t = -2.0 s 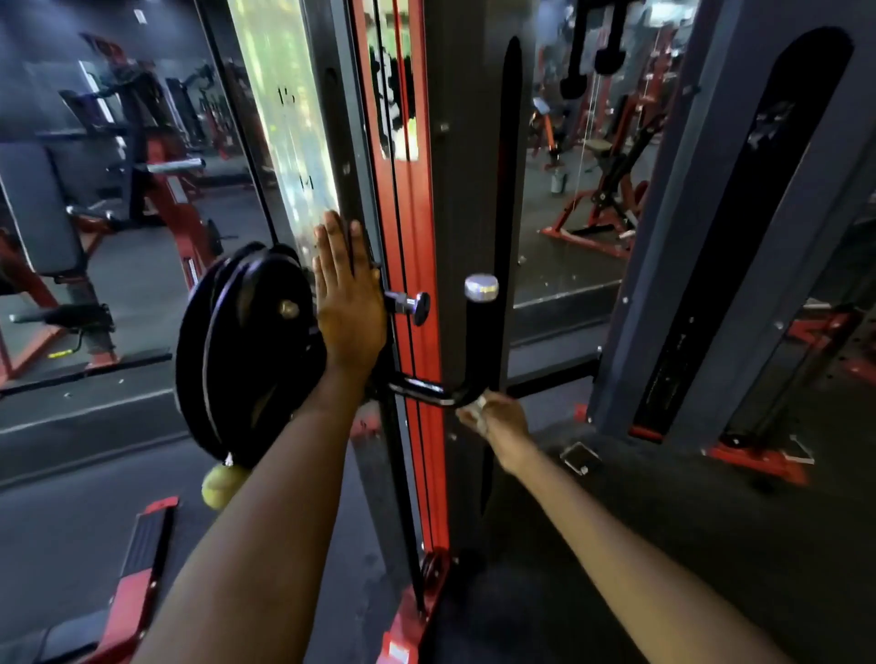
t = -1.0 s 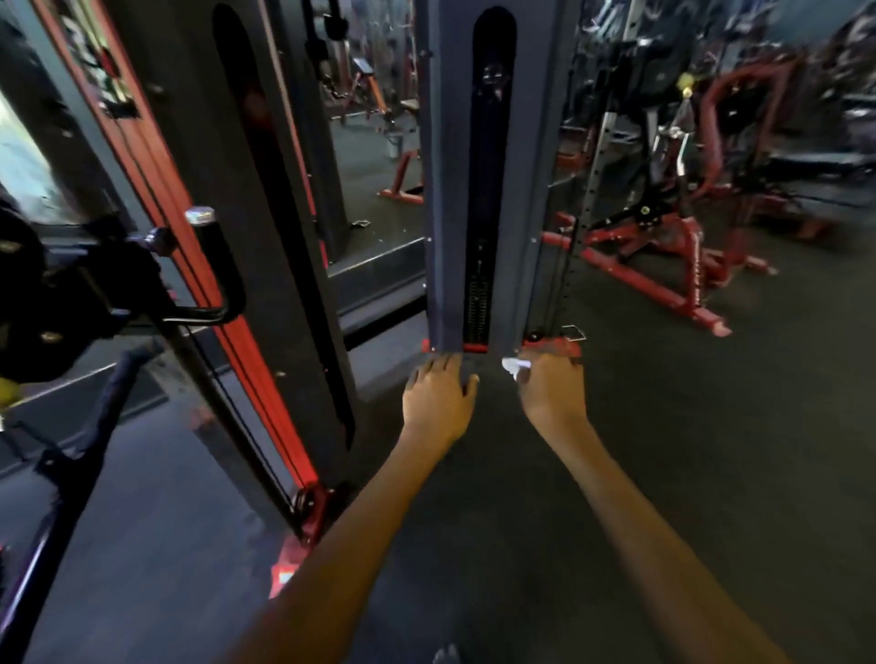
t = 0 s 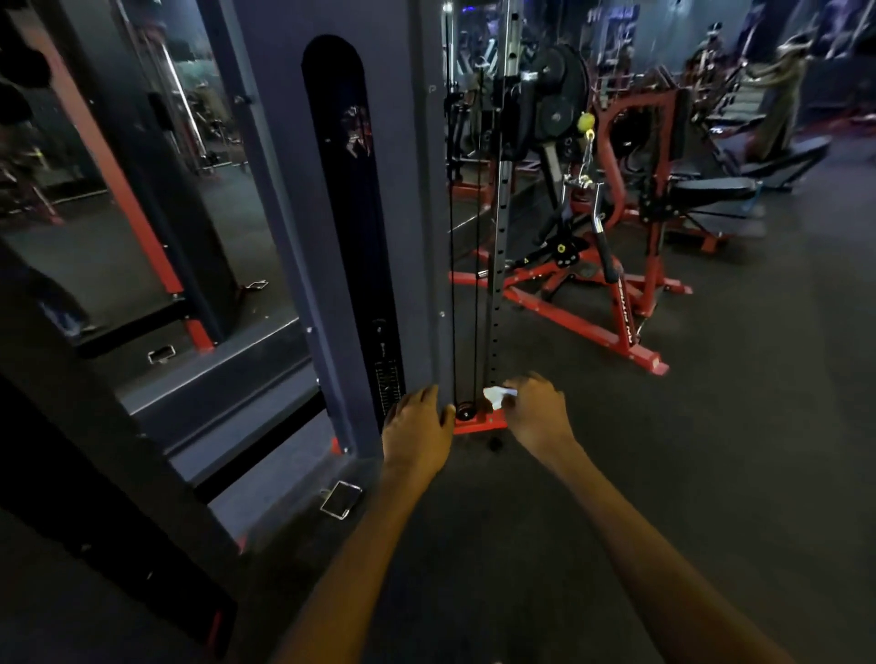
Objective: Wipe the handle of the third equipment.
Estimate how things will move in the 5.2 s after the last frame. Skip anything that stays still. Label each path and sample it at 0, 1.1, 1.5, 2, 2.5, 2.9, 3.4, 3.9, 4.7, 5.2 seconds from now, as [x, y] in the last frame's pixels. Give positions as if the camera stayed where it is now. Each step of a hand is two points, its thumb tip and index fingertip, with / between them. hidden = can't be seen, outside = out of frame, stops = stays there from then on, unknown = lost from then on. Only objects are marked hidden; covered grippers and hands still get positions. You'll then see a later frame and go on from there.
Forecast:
small white wipe: [497, 397] [507, 166] [507, 74] [517, 92] [520, 87] [530, 72] [540, 75] [527, 71] [539, 138] [529, 99]
left hand: [450, 403]/[434, 381] [481, 189]/[484, 175] [503, 107]/[498, 85] stops
right hand: [510, 394]/[500, 382] [511, 166]/[508, 167] [512, 75]/[514, 73] [517, 102]/[520, 99] [524, 92]/[525, 89] [531, 87]/[534, 72] [542, 90]/[545, 65] [528, 95]/[526, 75] [540, 139]/[540, 125] [536, 105]/[528, 99]

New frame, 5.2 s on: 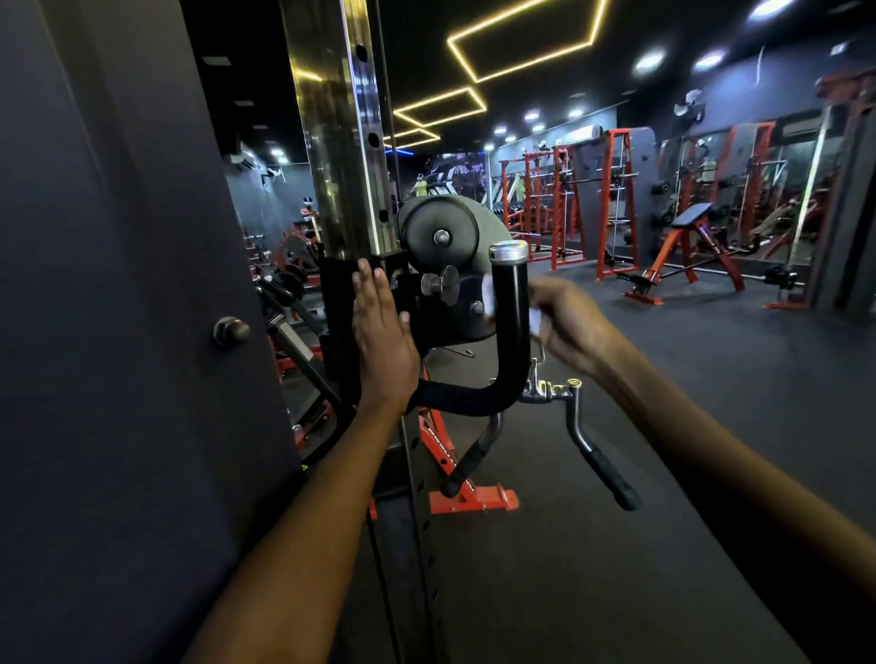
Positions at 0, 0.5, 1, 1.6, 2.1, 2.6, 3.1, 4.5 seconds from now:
small white wipe: [490, 296] [490, 287] [546, 286] [468, 379] [443, 388] [450, 389] [443, 365] [487, 427]
left hand: [398, 310]/[367, 271] [397, 312]/[368, 273] [398, 311]/[366, 272] [394, 329]/[366, 286] [391, 341]/[367, 302] [384, 341]/[359, 306] [385, 344]/[357, 309] [405, 307]/[371, 264]
right hand: [518, 305]/[487, 295] [523, 307]/[489, 291] [556, 311]/[543, 288] [458, 422]/[461, 396] [460, 430]/[450, 404] [473, 434]/[465, 423] [474, 391]/[454, 374] [491, 422]/[461, 402]

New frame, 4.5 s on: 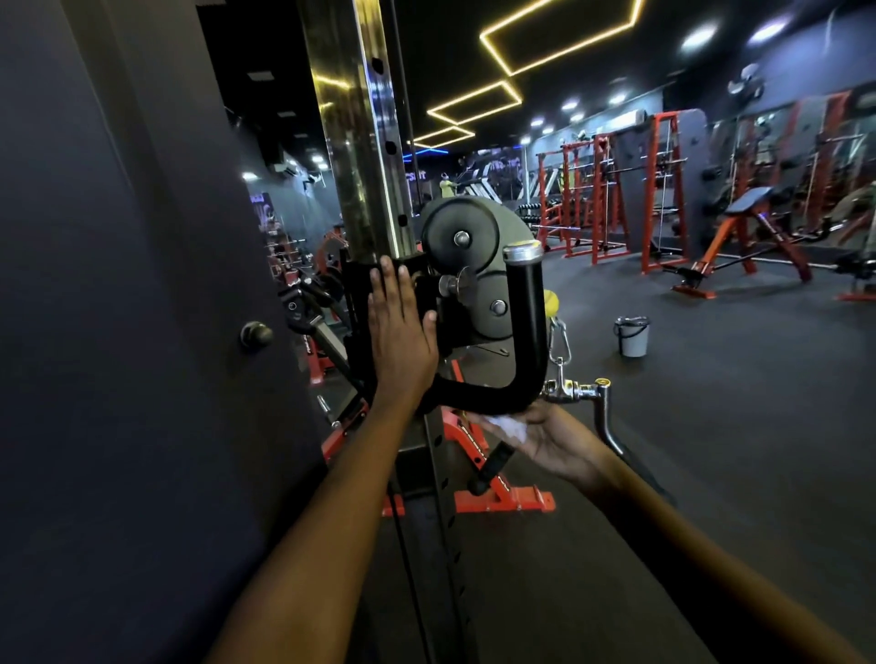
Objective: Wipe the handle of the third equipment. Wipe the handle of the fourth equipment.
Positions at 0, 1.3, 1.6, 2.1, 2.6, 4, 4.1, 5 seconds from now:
small white wipe: [506, 426] [571, 375] [524, 316] [568, 292] [494, 428] [754, 554] [818, 578] outside
left hand: [425, 308]/[392, 267] [422, 315]/[397, 275] [422, 313]/[399, 275] [422, 316]/[399, 275] [422, 315]/[397, 275] [625, 539]/[587, 495] [674, 579]/[633, 533] outside/[862, 495]
right hand: [511, 421]/[481, 402] [574, 360]/[561, 373] [547, 368]/[516, 310] [571, 326]/[578, 274] [498, 424]/[484, 402] [763, 550]/[770, 554] [833, 588]/[846, 598] outside

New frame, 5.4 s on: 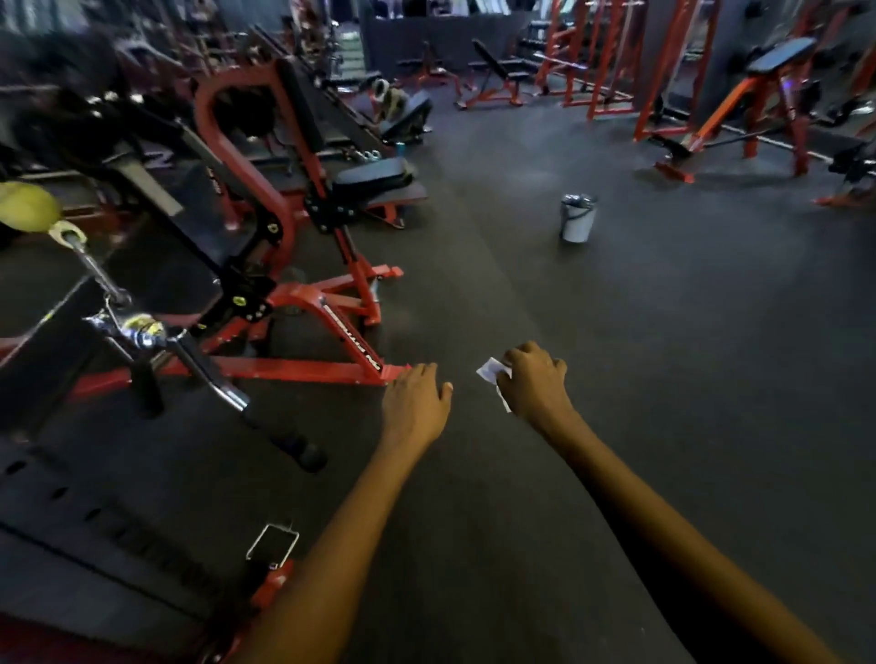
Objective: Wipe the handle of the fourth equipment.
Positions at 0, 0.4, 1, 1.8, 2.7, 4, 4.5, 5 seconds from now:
small white wipe: [494, 374] [415, 274] [312, 231] [189, 170] [158, 147] [153, 162] [128, 120] [101, 102]
left hand: [446, 383]/[434, 366] [397, 286]/[384, 283] [288, 239]/[271, 239] [180, 166]/[169, 166] [128, 153]/[119, 151] [126, 155]/[122, 166] stops
right hand: [505, 372]/[510, 381] [421, 268]/[419, 265] [314, 225]/[311, 225] [193, 165]/[194, 169] [160, 146]/[162, 147] [154, 162]/[144, 160] [127, 122]/[119, 118] [107, 113]/[101, 110]

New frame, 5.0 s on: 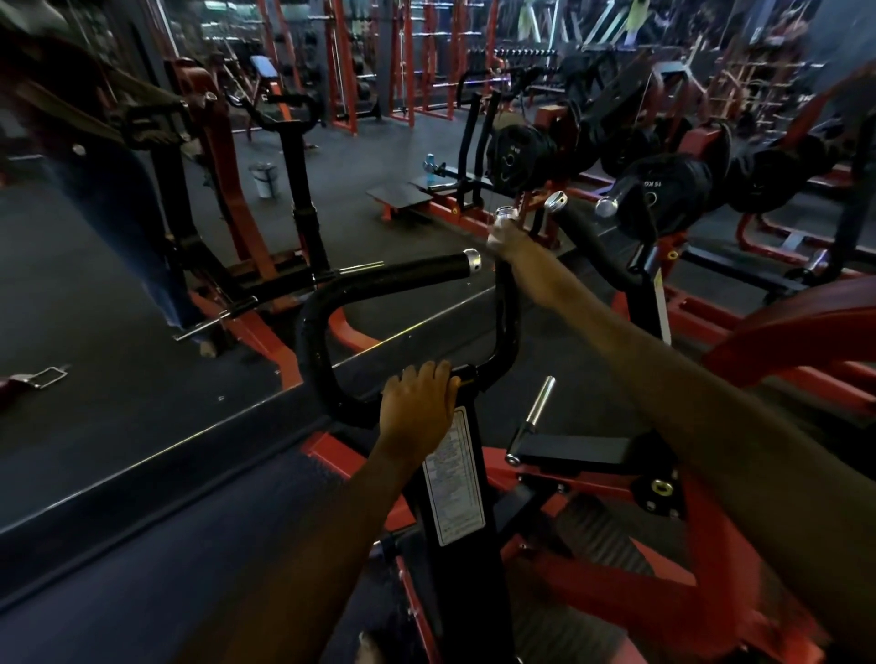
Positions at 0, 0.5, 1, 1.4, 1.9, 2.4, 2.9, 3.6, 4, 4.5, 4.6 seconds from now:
small white wipe: [497, 233] [493, 236] [501, 232] [526, 282] [528, 358] [496, 346] [496, 365] [497, 392] [498, 399] hidden hidden
right hand: [488, 263]/[488, 246] [519, 246]/[494, 224] [511, 253]/[502, 228] [528, 258]/[516, 259] [520, 344]/[505, 350] [521, 379]/[498, 346] [482, 370]/[484, 369] [498, 381]/[484, 368] [507, 402]/[503, 394] [513, 230]/[508, 208] [516, 246]/[505, 247]

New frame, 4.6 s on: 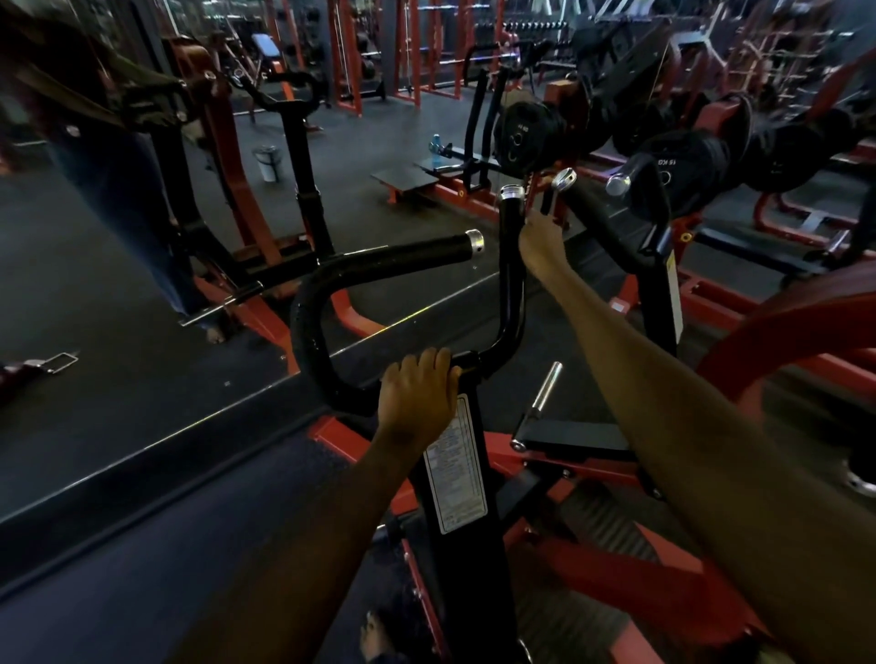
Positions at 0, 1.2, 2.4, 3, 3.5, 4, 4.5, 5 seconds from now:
small white wipe: hidden [497, 210] [496, 312] [490, 330] [485, 347] [539, 306] [496, 230] [489, 257]
left hand: [449, 365]/[434, 358] [448, 366]/[435, 358] [450, 366]/[435, 359] [449, 367]/[436, 358] [450, 366]/[437, 359] [449, 368]/[436, 359] [451, 368]/[439, 361] [388, 342]/[383, 301]
right hand: [522, 226]/[511, 227] [533, 233]/[502, 212] [515, 306]/[497, 305] [543, 293]/[552, 254] [478, 391]/[477, 351] [531, 291]/[531, 284] [492, 267]/[484, 247] [487, 271]/[485, 236]

